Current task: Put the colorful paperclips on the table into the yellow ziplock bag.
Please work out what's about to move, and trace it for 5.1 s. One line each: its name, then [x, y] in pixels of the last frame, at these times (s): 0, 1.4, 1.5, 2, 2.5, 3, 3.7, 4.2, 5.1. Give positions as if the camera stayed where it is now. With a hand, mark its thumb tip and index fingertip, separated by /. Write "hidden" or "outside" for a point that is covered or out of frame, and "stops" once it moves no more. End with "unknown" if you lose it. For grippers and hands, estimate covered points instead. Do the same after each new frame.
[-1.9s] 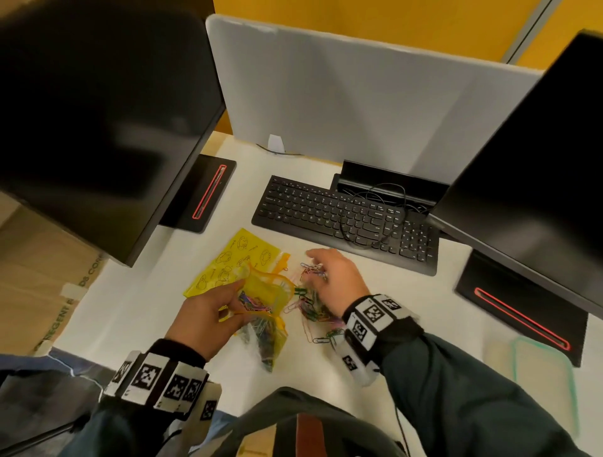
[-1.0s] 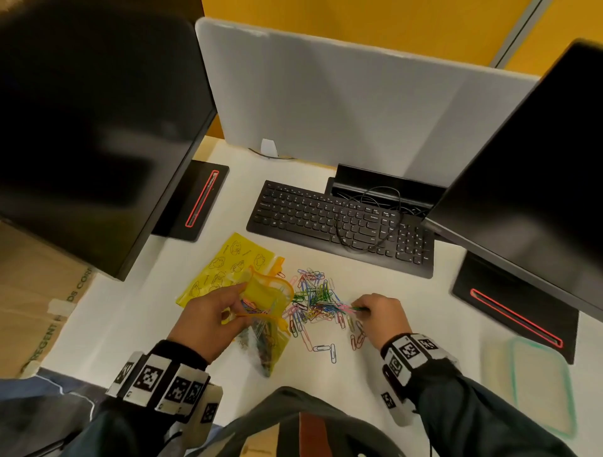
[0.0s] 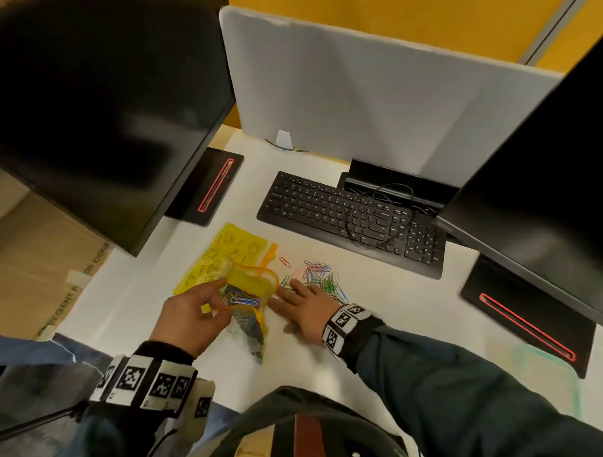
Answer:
yellow ziplock bag: [237, 283] [259, 269] [259, 271] [269, 270] stops
colorful paperclips: [318, 282] [332, 306] [317, 307] [332, 308] [338, 305] [340, 304] [336, 299] [342, 304] [336, 304]
left hand: [228, 313]/[220, 316] [244, 287]/[237, 286] [244, 289]/[233, 289] [267, 294]/[262, 292] [270, 284]/[275, 285] [280, 289]/[289, 284] [274, 290]/[277, 290] stops
right hand: [286, 327]/[271, 298] [356, 299]/[339, 267] [333, 305]/[316, 268] [348, 296]/[331, 274] [368, 290]/[353, 254] [371, 281]/[364, 280] [338, 248]/[325, 232] [374, 296]/[350, 277] [372, 290]/[365, 285]

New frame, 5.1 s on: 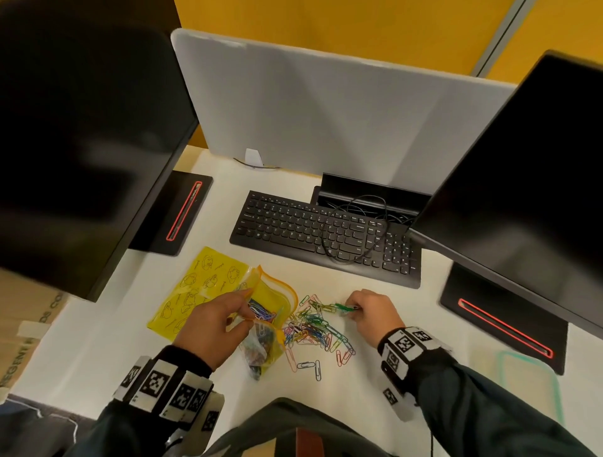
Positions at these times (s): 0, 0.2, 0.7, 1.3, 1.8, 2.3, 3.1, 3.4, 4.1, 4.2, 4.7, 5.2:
colorful paperclips: [317, 327] [318, 326] [310, 328] [308, 324] [309, 325] [302, 323] [315, 322] [293, 332] [307, 331] [307, 331] [311, 333] [302, 334]
left hand: [248, 324]/[255, 322] [249, 323]/[257, 315] [244, 324]/[245, 328] [248, 325]/[258, 320] [246, 325]/[254, 319] [247, 324]/[249, 328] [247, 324]/[249, 327] [247, 325]/[249, 329] [236, 321]/[240, 317] [235, 323]/[237, 322] [237, 324]/[239, 324] [240, 327]/[240, 328]
right hand: [351, 308]/[345, 304] [331, 297]/[328, 293] [318, 293]/[303, 279] [320, 339]/[325, 319] [329, 328]/[331, 316] [290, 360]/[317, 312] [338, 313]/[332, 303] [289, 289]/[277, 281] [335, 320]/[307, 296] [340, 323]/[317, 300] [334, 338]/[328, 312] [335, 315]/[323, 315]

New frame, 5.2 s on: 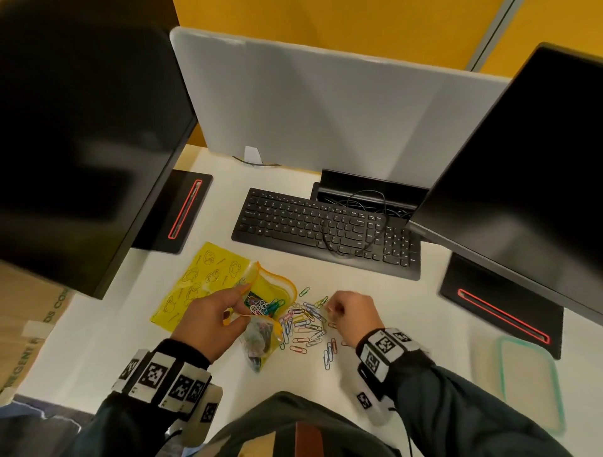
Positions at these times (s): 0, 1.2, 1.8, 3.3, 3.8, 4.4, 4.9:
right hand: [339, 307]/[327, 308] [333, 315]/[329, 320] [319, 328]/[315, 305] [305, 349]/[319, 310] [322, 324]/[319, 319] [318, 326]/[317, 321] [278, 267]/[272, 264]

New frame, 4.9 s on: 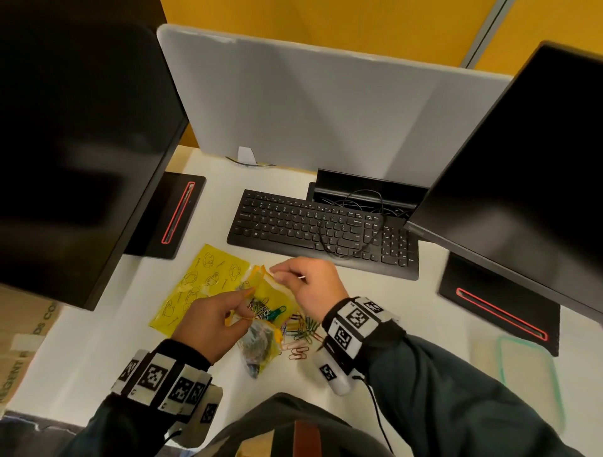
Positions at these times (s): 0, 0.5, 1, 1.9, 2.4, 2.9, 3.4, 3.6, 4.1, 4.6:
yellow ziplock bag: [242, 297] [240, 299] [239, 299] [239, 300] [238, 299] [239, 297] [230, 298] [231, 298] stops
colorful paperclips: [301, 330] [301, 328] [296, 332] [297, 335] [296, 338] [292, 334] [284, 349] [296, 359] [308, 353] [311, 338]
left hand: [248, 321]/[251, 323] [240, 324]/[239, 327] [235, 326]/[232, 329] [239, 324]/[238, 328] [237, 325]/[235, 328] [232, 323]/[230, 325] [214, 329]/[212, 331] [216, 328]/[215, 329] [220, 328]/[218, 328] [226, 327]/[224, 328]
right hand: [276, 272]/[270, 270] [317, 350]/[306, 286] [320, 330]/[302, 309] [318, 305]/[311, 303] [300, 280]/[297, 268] [314, 321]/[312, 322] [289, 354]/[272, 335] [315, 361]/[298, 345] [328, 391]/[306, 359] [320, 341]/[310, 309]

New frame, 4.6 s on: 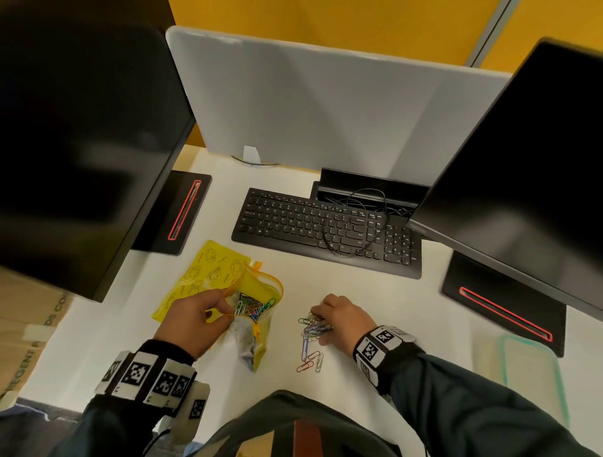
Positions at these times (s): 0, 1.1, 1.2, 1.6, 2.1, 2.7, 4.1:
colorful paperclips: [313, 335] [308, 348] [308, 348] [308, 348] [308, 348] [304, 342] [292, 346]
left hand: [229, 321]/[227, 321] [252, 321]/[253, 324] [248, 323]/[248, 328] [250, 326]/[250, 330] [247, 329]/[246, 332] [247, 329]/[247, 332] [242, 328]/[241, 331]
right hand: [322, 338]/[312, 306] [283, 289]/[271, 270] [295, 300]/[294, 293] [336, 432]/[363, 418] [332, 346]/[345, 322] [298, 365]/[314, 320] [280, 282]/[271, 274]

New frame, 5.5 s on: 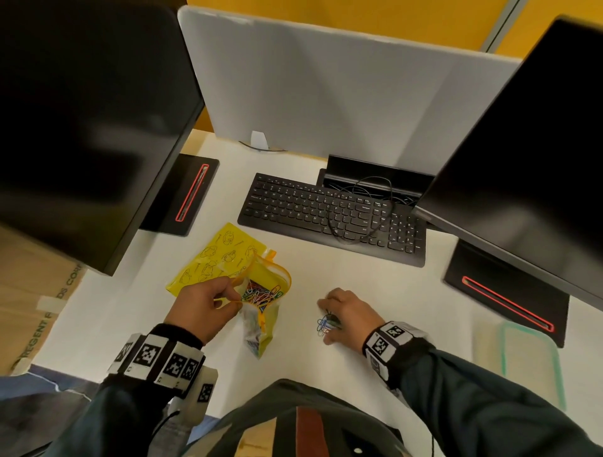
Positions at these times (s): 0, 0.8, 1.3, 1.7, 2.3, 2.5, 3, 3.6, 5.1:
colorful paperclips: [327, 323] [322, 327] [320, 328] [314, 328] [309, 329] [308, 330] [307, 329] [322, 304] [335, 364]
right hand: [325, 339]/[318, 300] [316, 340]/[319, 311] [319, 339]/[319, 313] [326, 329]/[320, 318] [333, 325]/[322, 313] [333, 326]/[321, 314] [332, 326]/[318, 316] [337, 307]/[327, 306] [321, 338]/[310, 328]

